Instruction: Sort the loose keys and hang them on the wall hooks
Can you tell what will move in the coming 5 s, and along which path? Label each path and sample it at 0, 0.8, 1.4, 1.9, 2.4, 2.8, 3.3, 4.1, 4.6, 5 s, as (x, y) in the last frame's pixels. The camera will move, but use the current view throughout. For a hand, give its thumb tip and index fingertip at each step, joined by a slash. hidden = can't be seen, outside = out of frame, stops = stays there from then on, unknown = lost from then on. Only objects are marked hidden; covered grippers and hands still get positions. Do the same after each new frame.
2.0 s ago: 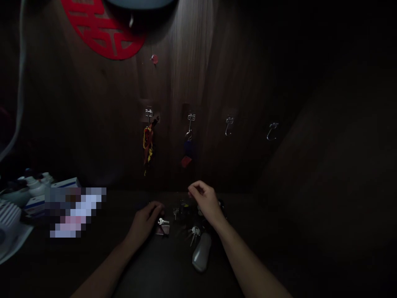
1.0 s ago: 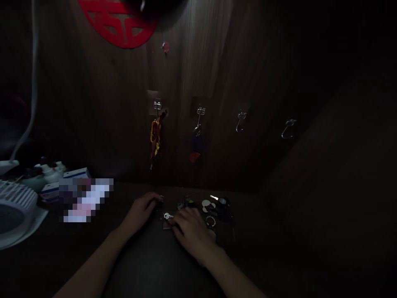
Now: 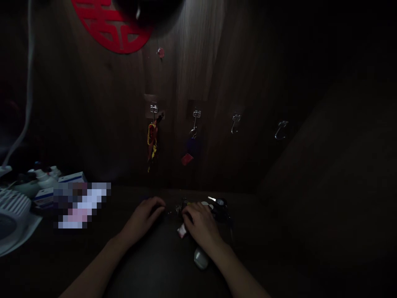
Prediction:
keychain with red tag: (181, 228) (178, 223) (193, 184) (195, 156) (192, 161) stops
keychain with blue fob: (156, 202) (156, 202) (156, 202) (156, 202) (156, 202) (156, 202) (156, 202) (156, 203) (160, 202) (174, 216)
left hand: (163, 208)/(165, 209) (163, 203)/(167, 201) (161, 202)/(164, 202) (162, 207)/(166, 207) (162, 208)/(166, 206) (160, 205)/(164, 202) (134, 191)/(138, 184) (155, 206)/(159, 200) (159, 196)/(161, 205) (171, 206)/(173, 213)
right hand: (186, 215)/(181, 216) (178, 213)/(174, 213) (196, 174)/(189, 180) (198, 132)/(193, 138) (194, 140)/(189, 148) (193, 166)/(193, 159) (192, 202)/(190, 199) (187, 213)/(181, 212) (186, 213)/(180, 214) (181, 213)/(176, 211)

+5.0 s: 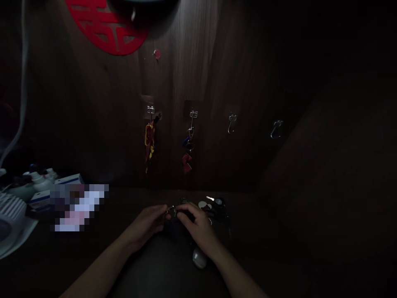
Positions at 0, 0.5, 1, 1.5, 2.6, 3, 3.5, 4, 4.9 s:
keychain with blue fob: (172, 216) (176, 215) (173, 217) (180, 208) (190, 151) (188, 144) stops
left hand: (169, 206)/(172, 213) (172, 210)/(177, 209) (170, 208)/(173, 208) (164, 202)/(168, 203) (164, 206)/(167, 206) (164, 207)/(168, 207) (166, 210)/(169, 210) (179, 231)/(187, 214) (173, 219)/(173, 221)
right hand: (179, 213)/(174, 211) (181, 207)/(179, 213) (175, 211)/(171, 218) (181, 198)/(179, 205) (193, 143)/(190, 146) (193, 168)/(191, 169) (206, 196)/(204, 198) (202, 208)/(196, 207) (194, 222)/(194, 222)

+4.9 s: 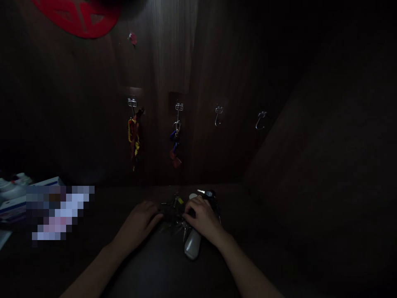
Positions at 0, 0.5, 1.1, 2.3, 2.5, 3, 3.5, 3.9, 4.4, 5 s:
key with yellow tag: (180, 200) (178, 204) hidden hidden hidden (191, 204) (266, 138) (259, 138) (252, 138) (252, 138)
left hand: (163, 215)/(163, 217) (174, 229)/(180, 223) (167, 216)/(171, 211) (172, 216)/(175, 212) (171, 215)/(176, 209) (166, 212)/(170, 200) (156, 202)/(158, 198) (157, 202)/(159, 198) (157, 204)/(160, 201) (157, 205)/(161, 203)
right hand: (184, 216)/(185, 216) (184, 213)/(179, 211) (188, 205)/(182, 200) (176, 211)/(174, 209) (177, 211)/(175, 209) (192, 197)/(196, 193) (267, 127)/(276, 128) (251, 134)/(259, 134) (231, 166)/(236, 164) (205, 183)/(205, 182)

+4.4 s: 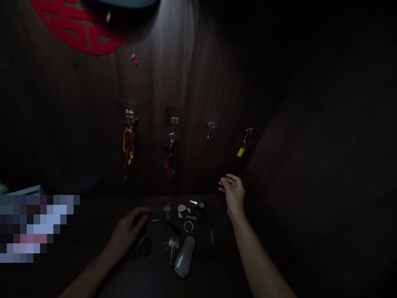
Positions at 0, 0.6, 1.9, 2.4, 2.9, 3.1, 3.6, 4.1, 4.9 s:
keys with black strap: (167, 224) (167, 224) (160, 222) (158, 220) (172, 208) (193, 203) (252, 160) (245, 158) (241, 159)
left hand: (148, 215)/(151, 213) (147, 217)/(151, 214) (159, 231)/(161, 225) (155, 221)/(158, 219) (147, 212)/(150, 212) (148, 215)/(151, 216) (152, 223)/(156, 222) stops
right hand: (222, 177)/(227, 175) (197, 194)/(198, 193) (162, 227)/(158, 222) (158, 225)/(157, 216) (171, 207)/(173, 209) (193, 193)/(196, 196) (255, 158)/(257, 162) (245, 150)/(247, 154) (221, 185)/(223, 184)

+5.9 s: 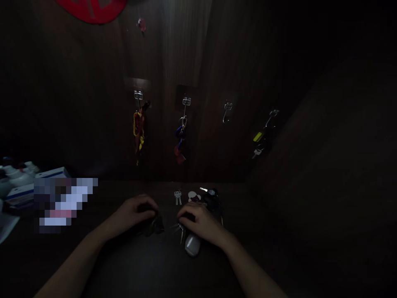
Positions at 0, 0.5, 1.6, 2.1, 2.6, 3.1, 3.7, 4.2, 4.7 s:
key ring with dark keys: (156, 224) (157, 225) (162, 219) (168, 219) (170, 215) (175, 211) (184, 205) (229, 172) (275, 135)
left hand: (155, 214)/(158, 212) (161, 229)/(163, 228) (167, 207)/(163, 208) (170, 209)/(170, 213) (174, 223)/(177, 207) (171, 210)/(178, 205) (169, 208)/(176, 201) (162, 209)/(169, 206) (163, 208)/(169, 205)
right hand: (181, 219)/(177, 221) (180, 221)/(174, 223) (173, 222)/(171, 217) (174, 219)/(169, 220) (177, 215)/(172, 215) (180, 210)/(175, 209) (189, 201)/(187, 203) (235, 168)/(232, 169) (279, 127)/(279, 129)

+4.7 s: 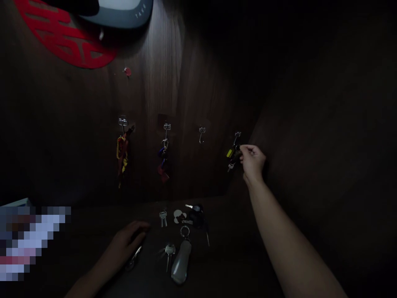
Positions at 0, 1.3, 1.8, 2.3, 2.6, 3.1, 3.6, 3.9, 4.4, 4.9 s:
key ring with metal clip: (134, 258) (134, 258) (134, 258) (136, 253) (147, 243) (152, 234) (155, 230) (157, 232) (157, 229) (164, 234)
left hand: (146, 233)/(153, 228) (145, 232)/(152, 229) (134, 229)/(140, 228) (124, 268)/(139, 249) (143, 255)/(150, 235) (147, 230)/(156, 227) (148, 232)/(151, 227) (147, 229)/(153, 224) (150, 231)/(155, 225) (153, 237)/(157, 230)
right hand: (241, 146)/(242, 148) (213, 184)/(211, 179) (175, 213)/(170, 213) (157, 241)/(147, 244) (154, 247)/(143, 247) (155, 237)/(152, 240) (159, 225)/(160, 230) (160, 226)/(161, 229) (160, 223)/(161, 228) (160, 220)/(163, 227)

